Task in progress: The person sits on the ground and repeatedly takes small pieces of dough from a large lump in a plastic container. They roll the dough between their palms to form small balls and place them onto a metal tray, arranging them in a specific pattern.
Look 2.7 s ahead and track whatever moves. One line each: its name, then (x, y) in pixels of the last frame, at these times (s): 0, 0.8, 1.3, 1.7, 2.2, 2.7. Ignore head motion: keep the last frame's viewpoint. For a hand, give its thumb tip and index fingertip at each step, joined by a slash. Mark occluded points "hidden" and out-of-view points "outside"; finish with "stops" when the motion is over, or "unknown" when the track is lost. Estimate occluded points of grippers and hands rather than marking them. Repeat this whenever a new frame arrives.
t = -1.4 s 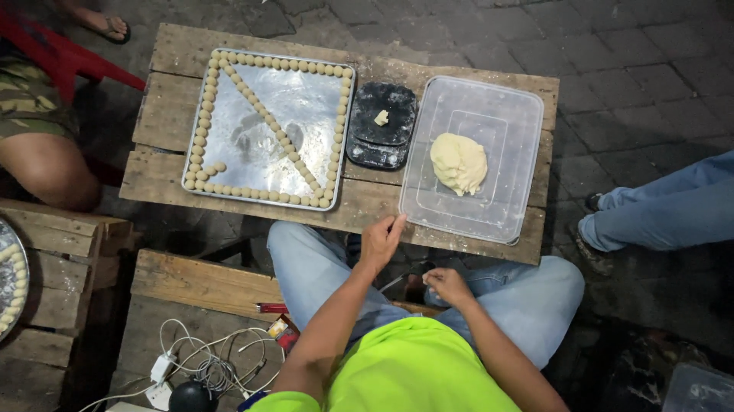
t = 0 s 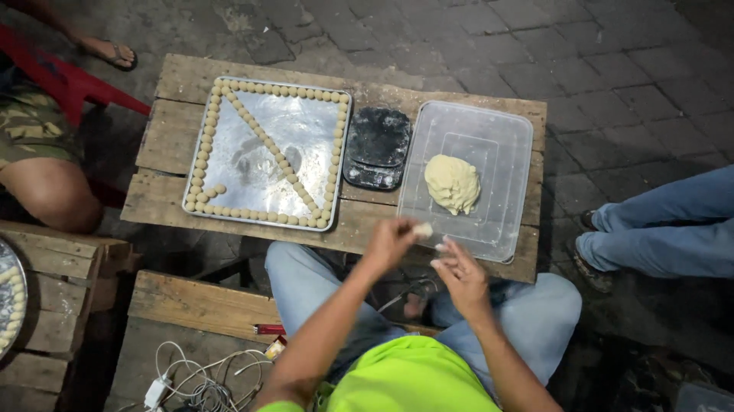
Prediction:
small piece of dough: (422, 230) (420, 270) hidden hidden hidden hidden
left hand: (419, 231)/(421, 225) (416, 269)/(414, 260) (400, 260)/(410, 247) (408, 271)/(433, 269) (374, 262)/(401, 236) (378, 256)/(408, 244)
right hand: (435, 266)/(446, 244) (422, 271)/(423, 258) (395, 275)/(395, 252) (409, 267)/(404, 235) (367, 314)/(363, 267) (383, 286)/(406, 256)

